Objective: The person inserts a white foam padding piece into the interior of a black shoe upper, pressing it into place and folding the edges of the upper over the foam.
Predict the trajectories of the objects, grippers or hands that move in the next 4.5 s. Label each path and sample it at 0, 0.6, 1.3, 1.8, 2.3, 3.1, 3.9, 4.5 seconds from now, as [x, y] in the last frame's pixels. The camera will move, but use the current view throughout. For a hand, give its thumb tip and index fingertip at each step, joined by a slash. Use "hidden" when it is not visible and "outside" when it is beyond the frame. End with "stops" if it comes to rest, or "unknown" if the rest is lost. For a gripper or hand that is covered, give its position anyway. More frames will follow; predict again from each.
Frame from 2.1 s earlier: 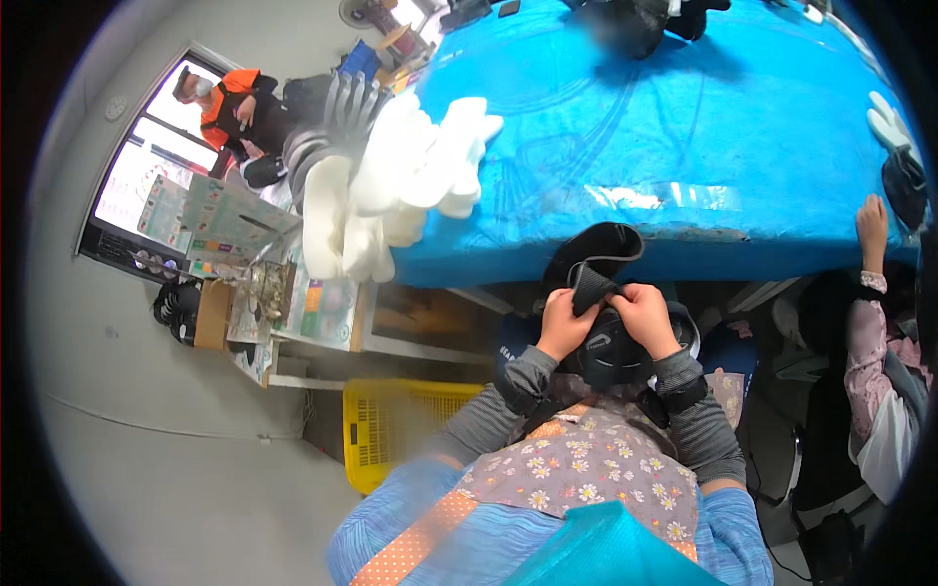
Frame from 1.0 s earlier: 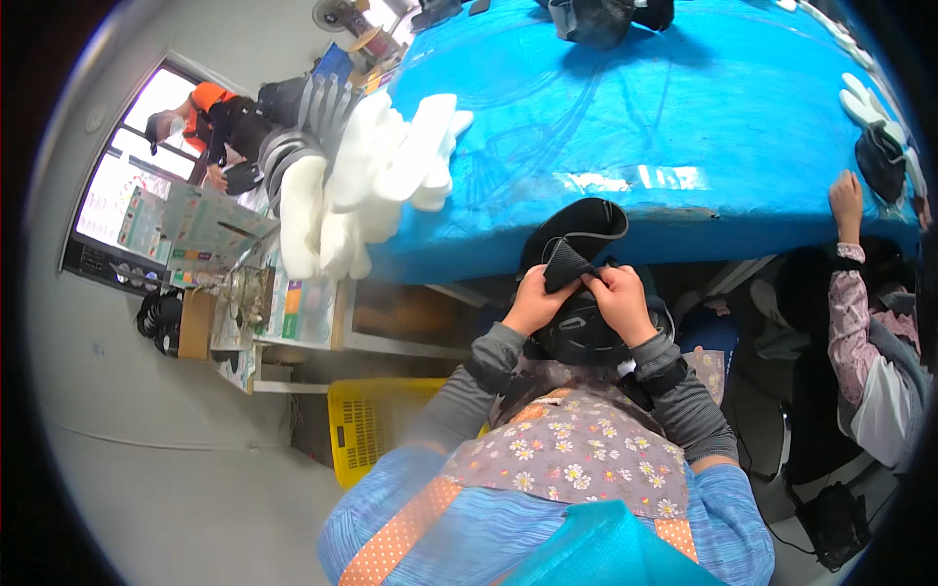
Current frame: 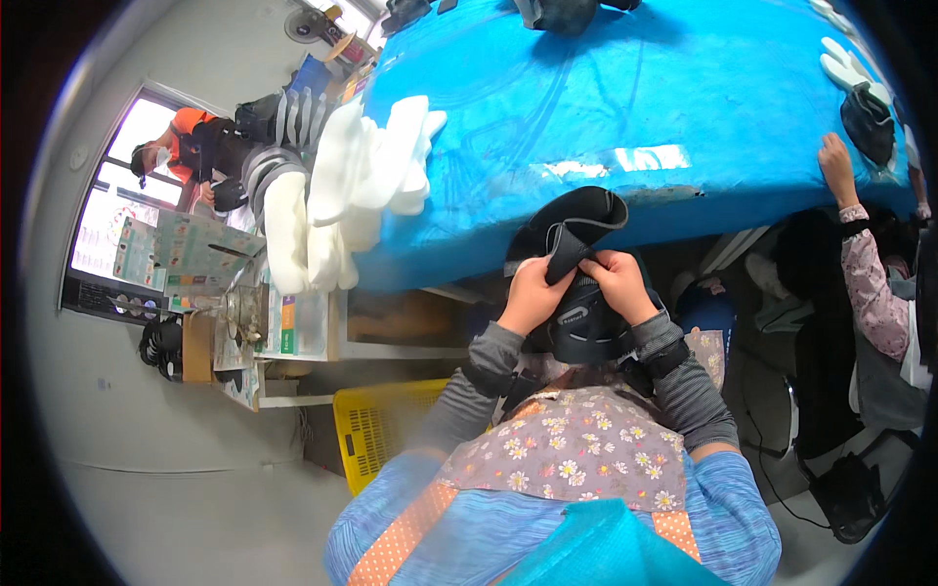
right hand: [581, 261]/[584, 270] [581, 258]/[590, 271] [583, 262]/[599, 280] [581, 268]/[586, 273] stops

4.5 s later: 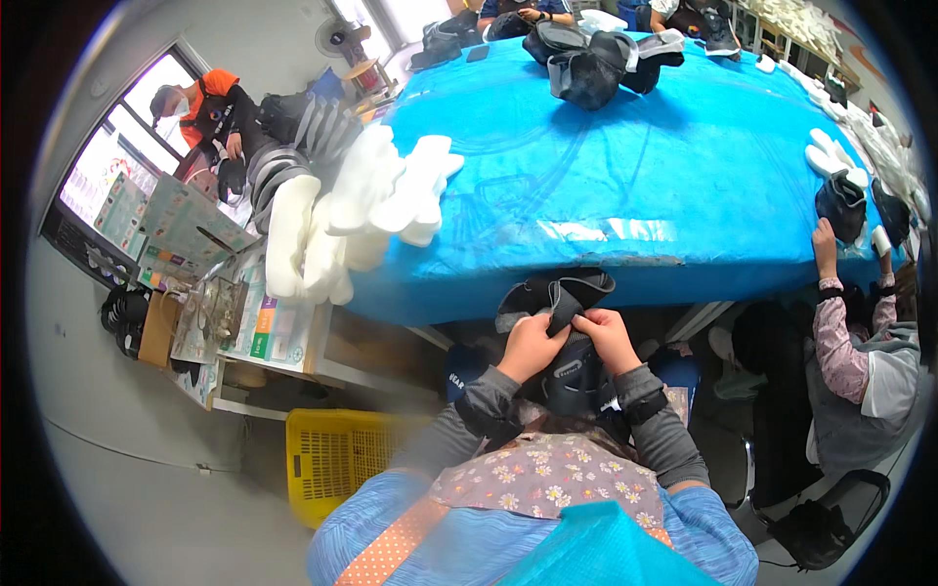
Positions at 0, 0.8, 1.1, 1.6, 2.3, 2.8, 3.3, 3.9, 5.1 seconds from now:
left hand: [567, 325]/[559, 320] [565, 322]/[552, 321] [559, 321]/[549, 305] [550, 337]/[533, 331] [544, 333]/[536, 322] [554, 355]/[540, 336] [554, 307]/[544, 307] [555, 300]/[535, 297] [553, 296]/[536, 281]
right hand: [573, 316]/[568, 323] [567, 302]/[561, 313] [575, 295]/[567, 311] [582, 287]/[575, 294] [596, 292]/[595, 300] [597, 297]/[587, 304] [602, 402]/[593, 421] [601, 345]/[582, 338] [589, 341]/[563, 343]

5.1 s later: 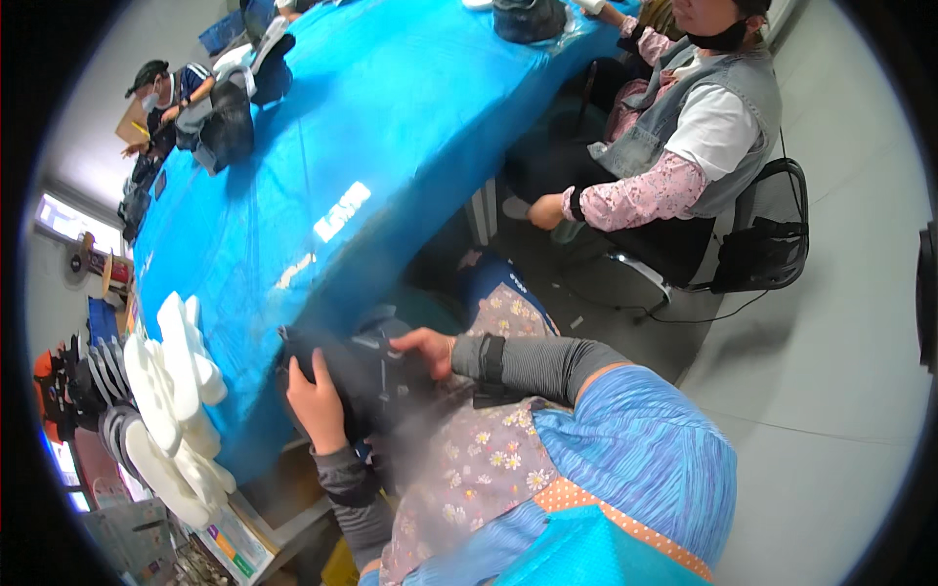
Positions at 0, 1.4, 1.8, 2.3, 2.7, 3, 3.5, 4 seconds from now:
black shoe upper: [366, 378] [381, 370] [392, 376] [387, 376] [393, 373] [402, 375] [398, 369] [404, 373]
left hand: [318, 352]/[303, 350] [328, 349]/[325, 360] [347, 345]/[347, 355] [339, 342]/[343, 356] [347, 340]/[349, 348] [367, 350]/[366, 347] [343, 341]/[353, 353] [361, 351]/[365, 352]
right hand: [389, 342]/[375, 363] [399, 356]/[382, 359] [400, 363]/[386, 366] [409, 359]/[390, 370] [410, 357]/[388, 365] [415, 363]/[396, 369] stops

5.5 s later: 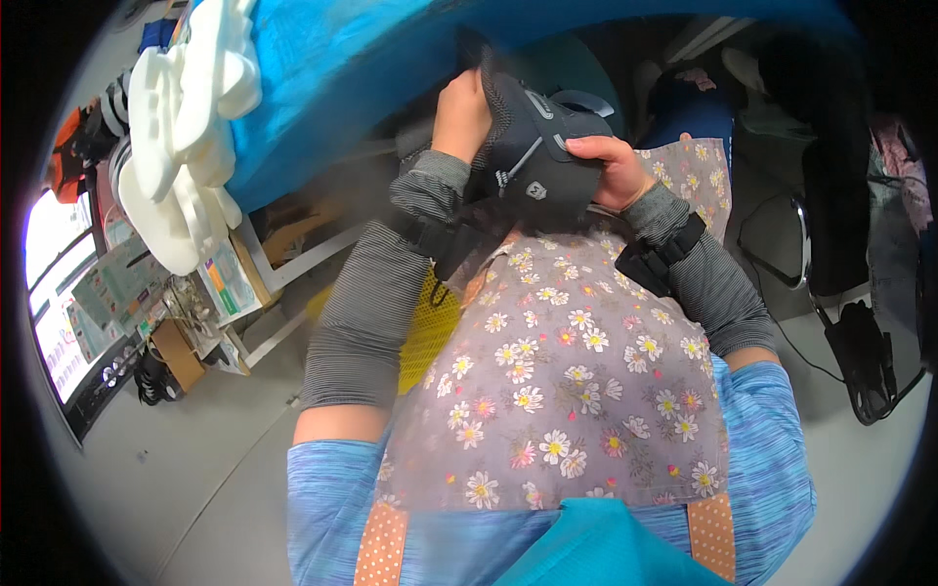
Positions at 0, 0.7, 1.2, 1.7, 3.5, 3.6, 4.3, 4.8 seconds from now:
black shoe upper: [533, 146] [535, 144] [520, 145] [540, 141] [528, 130] [527, 130] [532, 126] [542, 122]
left hand: [490, 69]/[488, 84] [466, 69]/[473, 87] [467, 87]/[473, 86] [466, 74]/[476, 81] [475, 66]/[459, 87] [478, 64]/[460, 84] [479, 51]/[468, 79] [486, 69]/[481, 57]
right hand: [573, 140]/[534, 135] [576, 134]/[530, 133] [563, 131]/[520, 139] [557, 193]/[533, 163] [571, 155]/[537, 131] [571, 155]/[537, 132] [586, 153]/[544, 116] [581, 153]/[546, 126]

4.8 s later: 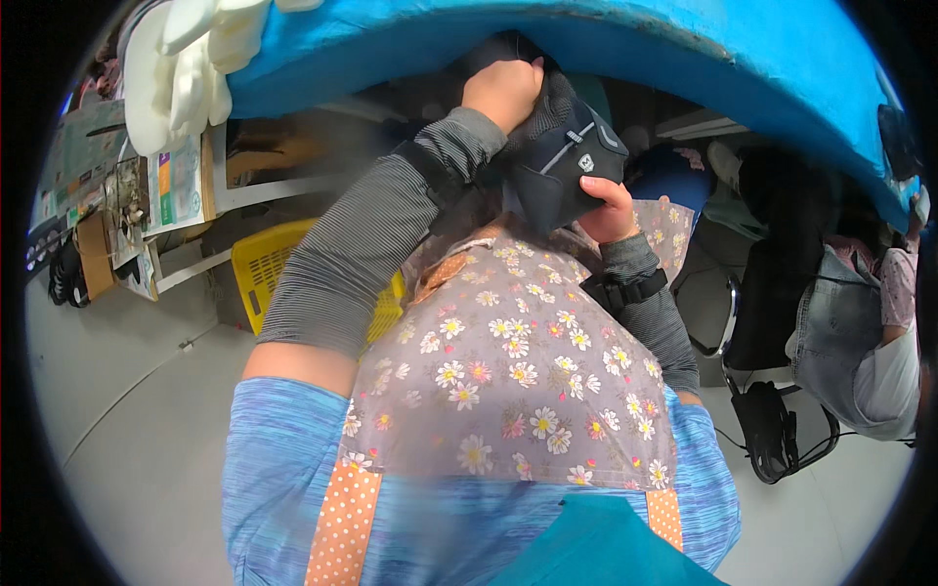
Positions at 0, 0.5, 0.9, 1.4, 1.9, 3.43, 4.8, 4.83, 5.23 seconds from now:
black shoe upper: [560, 142] [557, 143] [553, 146] [554, 149] [557, 151] [536, 140] [568, 138] [569, 137] [558, 132]
left hand: [530, 78]/[529, 66] [523, 80]/[524, 63] [519, 85]/[526, 64] [513, 83]/[519, 62] [522, 74]/[513, 74] [505, 47]/[489, 65] [534, 94]/[522, 88] [538, 93]/[523, 89] [545, 75]/[529, 70]
right hand: [588, 180]/[563, 147] [581, 183]/[563, 153] [575, 187]/[556, 157] [575, 183]/[558, 157] [580, 178]/[560, 155] [555, 200]/[549, 171] [612, 164]/[582, 142] [612, 162]/[581, 139] [637, 153]/[595, 126]

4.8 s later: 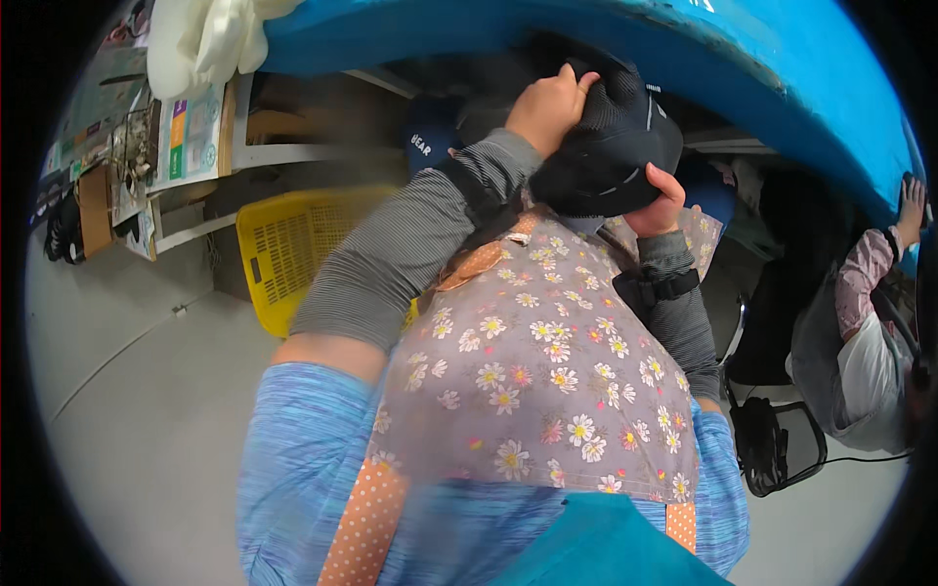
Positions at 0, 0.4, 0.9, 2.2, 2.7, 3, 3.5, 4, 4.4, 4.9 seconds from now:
black shoe upper: [611, 135] [604, 128] [600, 149] [591, 159] [594, 152] [593, 159] [595, 153] [596, 152] [603, 138] [598, 143]
left hand: [587, 86]/[571, 80] [602, 70]/[585, 62] [595, 81]/[566, 89] [599, 81]/[573, 86] [604, 75]/[574, 83] [598, 82]/[573, 83] [606, 73]/[572, 81] [570, 89]/[586, 63] [604, 75]/[568, 87] [603, 75]/[570, 84]
right hand: [651, 165]/[621, 139] [677, 161]/[640, 128] [666, 172]/[635, 145] [652, 163]/[621, 138] [657, 160]/[625, 135] [648, 160]/[615, 136] [655, 163]/[624, 139] [643, 159]/[615, 143] [655, 165]/[622, 139] [646, 162]/[613, 143]

